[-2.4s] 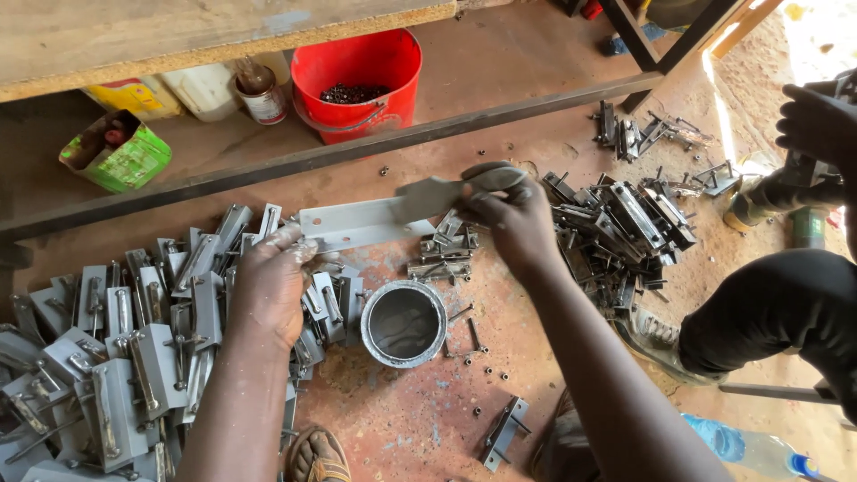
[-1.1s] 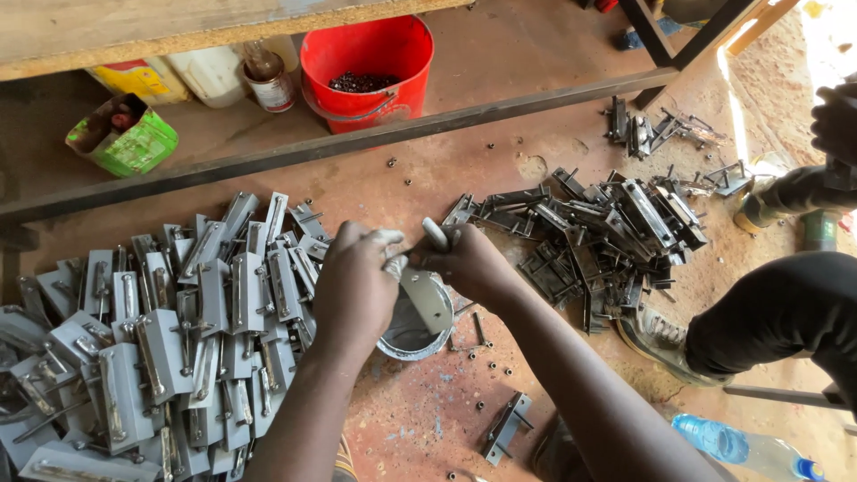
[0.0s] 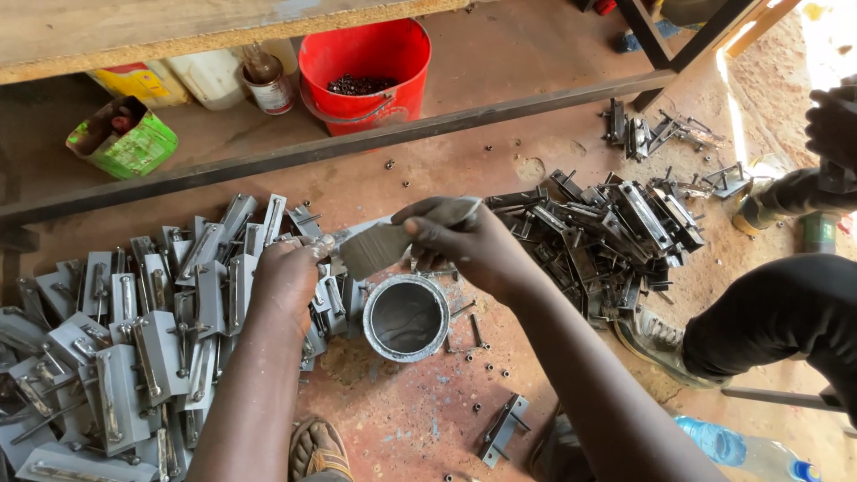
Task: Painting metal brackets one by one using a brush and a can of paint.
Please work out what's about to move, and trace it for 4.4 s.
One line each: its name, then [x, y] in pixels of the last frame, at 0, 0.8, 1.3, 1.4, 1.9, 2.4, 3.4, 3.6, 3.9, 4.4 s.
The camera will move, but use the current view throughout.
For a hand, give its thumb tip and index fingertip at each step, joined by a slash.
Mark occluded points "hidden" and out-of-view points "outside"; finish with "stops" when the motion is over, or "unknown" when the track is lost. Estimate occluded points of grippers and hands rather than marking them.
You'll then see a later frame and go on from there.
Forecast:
grey metal bracket with two holes: [359, 234] [323, 200] [367, 215] [363, 232] [385, 237] [353, 239] [384, 219] [385, 221] [406, 240] [415, 249]
paintbrush coated in grey paint: [406, 233] [353, 264] [470, 182] [431, 204] [439, 201] [420, 223] [527, 188] [524, 198] [489, 258] [507, 263]
left hand: [328, 247]/[326, 250] [280, 233]/[281, 244] [325, 227]/[325, 225] [338, 232]/[340, 230] [352, 235]/[357, 235] [339, 231]/[347, 230] [328, 224]/[333, 221] [339, 224]/[342, 225] [364, 238]/[370, 238] [379, 244]/[383, 245]
right hand: [405, 219]/[402, 220] [365, 282]/[353, 259] [479, 172]/[468, 178] [446, 186]/[439, 191] [456, 183]/[452, 189] [436, 201]/[430, 204] [527, 176]/[523, 187] [533, 171]/[527, 190] [482, 269]/[480, 274] [461, 377]/[459, 367]

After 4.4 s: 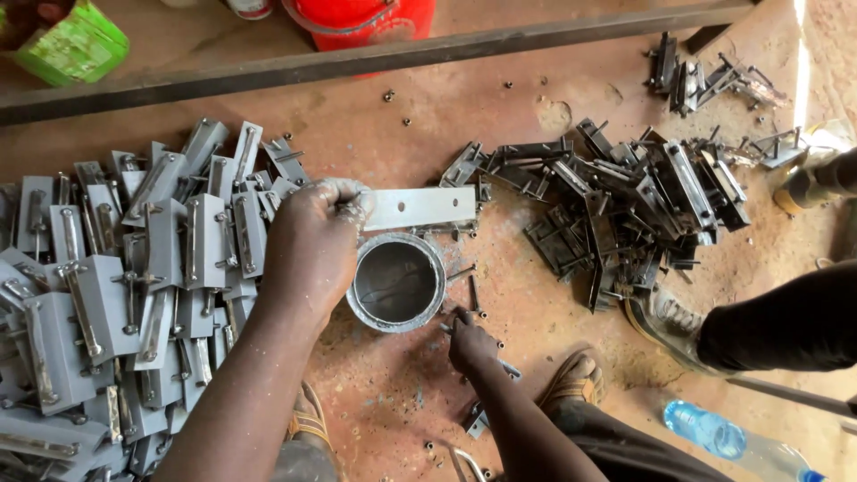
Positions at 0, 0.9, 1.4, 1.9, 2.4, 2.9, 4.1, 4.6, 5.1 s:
grey metal bracket with two holes: [412, 208] [396, 203] [391, 216] [377, 221] [378, 232] [379, 242] [385, 236] [406, 210] [406, 200]
paintbrush coated in grey paint: [523, 229] [607, 264] [524, 253] [480, 237] [473, 244] [483, 274] [461, 259] [473, 236] [545, 260]
metal bar with two bolts: [461, 307] [547, 266] [465, 284] [383, 325] [386, 313] [379, 319] [395, 313] [407, 317] [420, 301]
left hand: [366, 198]/[372, 198] [346, 174]/[353, 167] [338, 180]/[342, 173] [332, 183]/[337, 178] [337, 193]/[343, 189] [340, 204]/[346, 198] [353, 212]/[352, 209] [358, 200]/[361, 196] [335, 187]/[340, 180]
right hand: [452, 345]/[451, 334] [566, 223]/[563, 202] [484, 227]/[479, 203] [431, 252]/[431, 236] [429, 264]/[427, 252] [421, 256]/[418, 246] [413, 266]/[419, 253] [428, 274]/[452, 205] [457, 245]/[499, 169]

